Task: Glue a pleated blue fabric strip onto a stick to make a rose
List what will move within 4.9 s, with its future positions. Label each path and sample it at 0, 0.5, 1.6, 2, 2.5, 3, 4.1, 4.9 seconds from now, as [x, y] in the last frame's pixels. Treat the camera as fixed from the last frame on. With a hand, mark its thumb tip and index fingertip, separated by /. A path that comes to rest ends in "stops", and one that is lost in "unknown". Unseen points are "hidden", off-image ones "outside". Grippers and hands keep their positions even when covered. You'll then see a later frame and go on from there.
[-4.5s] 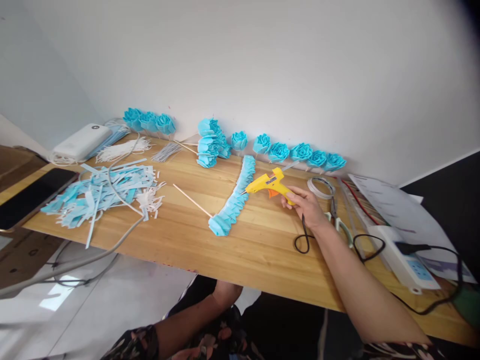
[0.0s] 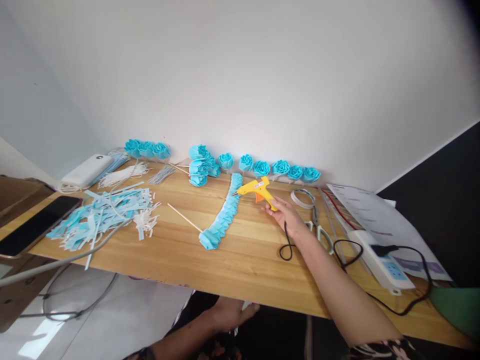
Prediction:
yellow hot glue gun: [257, 188] [258, 188] [262, 202] [270, 206] [286, 207] [270, 201] [257, 210] [258, 212]
wooden stick: [185, 218] [185, 218] [194, 224] [192, 224] [196, 226] [196, 225] [204, 221] [199, 224]
pleated blue fabric strip: [227, 213] [227, 213] [228, 213] [228, 213] [228, 212] [229, 212] [236, 205] [235, 209]
left hand: [255, 315]/[258, 293] [191, 260]/[207, 251] [193, 222]/[198, 215] [193, 229]/[196, 220] [198, 227]/[197, 221] [189, 222]/[193, 221] [201, 217]/[199, 222] [198, 220]/[196, 225]
right hand: [270, 200]/[268, 202] [271, 200]/[268, 202] [274, 219]/[269, 220] [281, 223]/[274, 230] [285, 224]/[284, 227] [276, 216]/[277, 223] [265, 221]/[263, 226] [265, 225]/[268, 229]

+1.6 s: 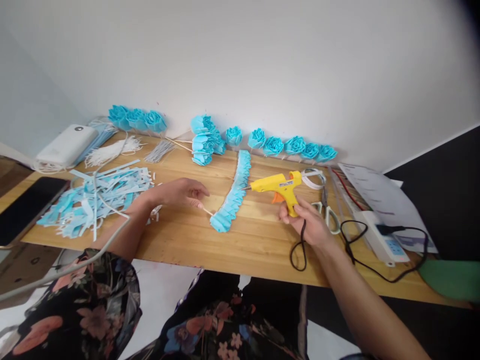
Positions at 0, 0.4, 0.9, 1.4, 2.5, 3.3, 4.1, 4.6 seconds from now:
yellow hot glue gun: [280, 185] [288, 189] [306, 191] [287, 184] [272, 194] [273, 195] [268, 207] [267, 208]
wooden stick: [203, 207] [200, 207] [206, 208] [203, 207] [213, 204] [208, 207] [206, 211] [205, 213]
pleated blue fabric strip: [237, 194] [236, 194] [237, 192] [236, 193] [245, 187] [244, 190] stops
left hand: [203, 206]/[206, 197] [203, 213]/[205, 203] [209, 212]/[206, 204] [197, 205]/[201, 204] [211, 200]/[208, 205] [208, 204]/[206, 208] [206, 208]/[206, 212] [207, 211]/[205, 214]
right hand: [294, 204]/[286, 205] [300, 208]/[291, 214] [304, 209]/[301, 211] [294, 201]/[292, 206] [283, 205]/[278, 209] [281, 209]/[282, 213] [278, 216]/[276, 220] [277, 218]/[274, 220]

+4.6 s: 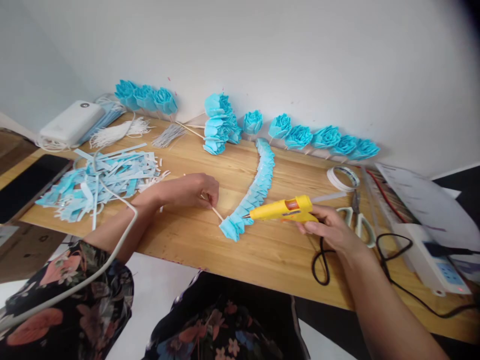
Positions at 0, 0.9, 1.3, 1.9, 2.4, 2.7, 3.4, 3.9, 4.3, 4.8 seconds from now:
yellow hot glue gun: [289, 209] [284, 214] [282, 215] [272, 220] [269, 218] [277, 215] [283, 213] [284, 213] [275, 218] [276, 219]
right hand: [302, 223]/[295, 224] [297, 227]/[295, 229] [294, 230]/[293, 231] [287, 234]/[277, 228] [285, 232]/[277, 227] [293, 230]/[288, 231] [298, 230]/[290, 230] [299, 230]/[289, 227] [290, 230]/[281, 220] [292, 231]/[283, 219]

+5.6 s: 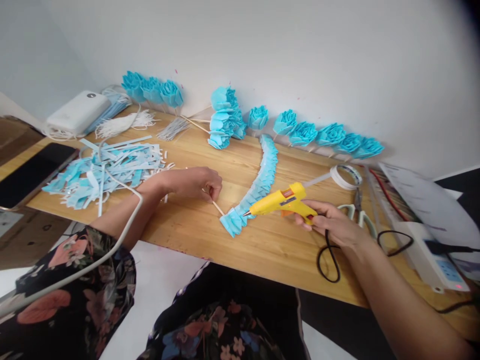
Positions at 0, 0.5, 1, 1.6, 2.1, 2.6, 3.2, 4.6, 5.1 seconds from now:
yellow hot glue gun: [285, 200] [280, 204] [278, 206] [285, 198] [285, 199] [282, 204] [291, 202] [301, 195] [294, 196]
right hand: [310, 218]/[291, 210] [304, 218]/[291, 208] [302, 217]/[291, 208] [309, 212]/[295, 202] [309, 212]/[295, 204] [305, 216]/[292, 208] [313, 213]/[300, 205] [323, 209]/[309, 201] [316, 197]/[305, 198]

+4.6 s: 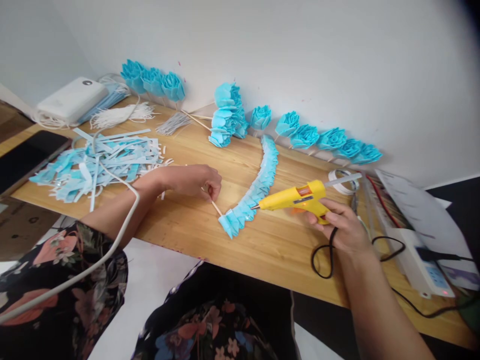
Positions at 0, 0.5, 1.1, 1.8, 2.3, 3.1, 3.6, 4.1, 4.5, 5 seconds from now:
yellow hot glue gun: [301, 198] [294, 198] [283, 199] [290, 198] [292, 196] [301, 185] [292, 189] [290, 193] [292, 190] [285, 193]
right hand: [323, 213]/[308, 204] [317, 201]/[305, 201] [308, 204]/[295, 207] [312, 207]/[300, 203] [315, 207]/[300, 204] [326, 198]/[313, 202] [317, 205]/[300, 200] [311, 209]/[298, 202] [315, 205]/[300, 199] [308, 206]/[295, 202]

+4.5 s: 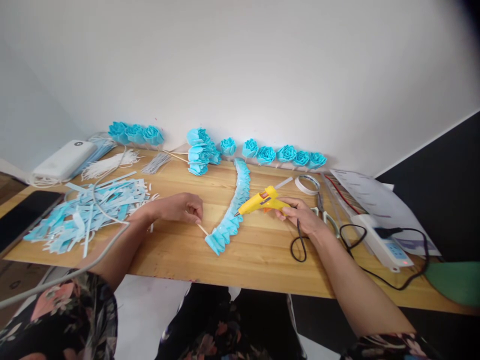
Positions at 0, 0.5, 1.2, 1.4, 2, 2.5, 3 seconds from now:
left hand: [201, 223]/[198, 221] [199, 224]/[198, 223] [200, 223]/[197, 224] [200, 223]/[197, 224] [201, 222]/[198, 224] [201, 223]/[198, 224] [204, 217]/[210, 208]

